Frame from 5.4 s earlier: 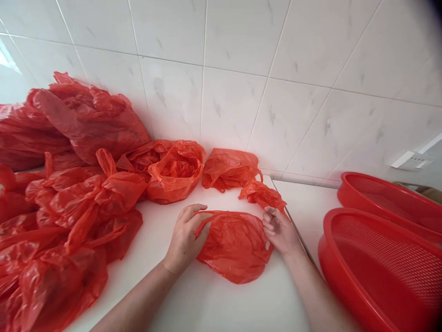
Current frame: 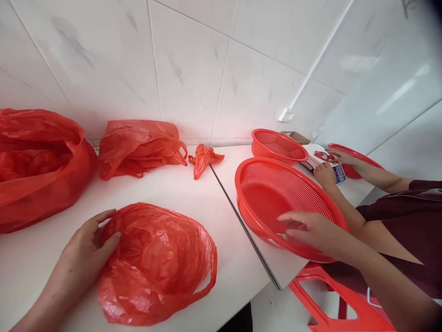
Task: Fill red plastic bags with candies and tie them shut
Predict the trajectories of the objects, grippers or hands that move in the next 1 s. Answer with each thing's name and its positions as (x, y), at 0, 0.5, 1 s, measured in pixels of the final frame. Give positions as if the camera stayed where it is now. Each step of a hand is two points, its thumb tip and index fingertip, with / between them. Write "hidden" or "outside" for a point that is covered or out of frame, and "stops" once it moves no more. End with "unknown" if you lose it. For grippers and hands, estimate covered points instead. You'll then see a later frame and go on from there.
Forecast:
right hand: (291, 234)/(281, 228) (304, 166)/(305, 164) (234, 227)/(235, 219)

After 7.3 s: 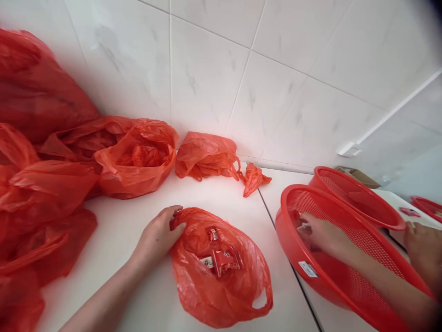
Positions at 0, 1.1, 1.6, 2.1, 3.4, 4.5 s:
red plastic bag: (221, 267) (214, 265) (212, 268) (213, 268) (219, 251) (225, 232)
bunch of red wrapped candies: (303, 224) (213, 254) (213, 254) (213, 254) hidden hidden
small red and white candy packet: hidden hidden hidden (319, 206) (210, 235) hidden
left hand: (183, 221)/(181, 208) (184, 221)/(180, 208) (185, 221)/(181, 208) (184, 221)/(180, 209) (171, 207)/(171, 202) (244, 183)/(240, 173)

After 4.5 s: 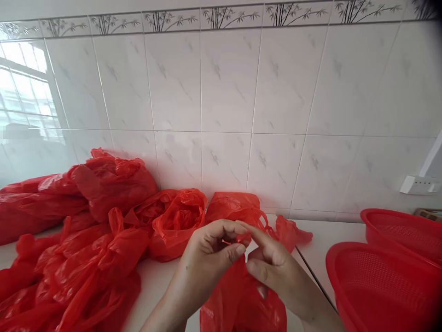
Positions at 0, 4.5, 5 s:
right hand: (245, 252)/(238, 230) (268, 247)/(267, 237) (276, 254)/(282, 244)

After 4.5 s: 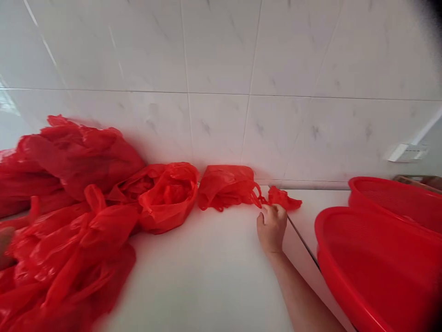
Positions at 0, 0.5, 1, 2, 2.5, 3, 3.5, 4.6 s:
red plastic bag: (282, 198) (281, 202) (254, 276) (235, 238) (241, 253) (241, 260) (237, 265) (246, 274)
right hand: (261, 216)/(260, 207) (268, 221)/(274, 213) (259, 279)/(261, 288) (279, 237)/(273, 239) (267, 244)/(261, 246) (262, 285)/(253, 274) (257, 278)/(250, 254) (268, 249)/(265, 252)

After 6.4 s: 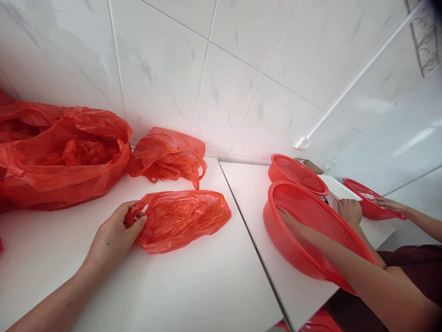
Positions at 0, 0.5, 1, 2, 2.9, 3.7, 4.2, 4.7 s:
red plastic bag: (182, 219) (183, 221) (184, 222) (187, 223) (188, 226) (192, 226) (189, 229) (190, 222)
bunch of dark red candy packets: hidden hidden (285, 204) (191, 187) (184, 219) stops
left hand: (147, 213)/(145, 207) (148, 216)/(146, 207) (146, 216)/(146, 208) (145, 218)/(148, 207) (148, 216)/(147, 206) (147, 218)/(147, 206) (145, 219)/(147, 207) (116, 201)/(116, 208)

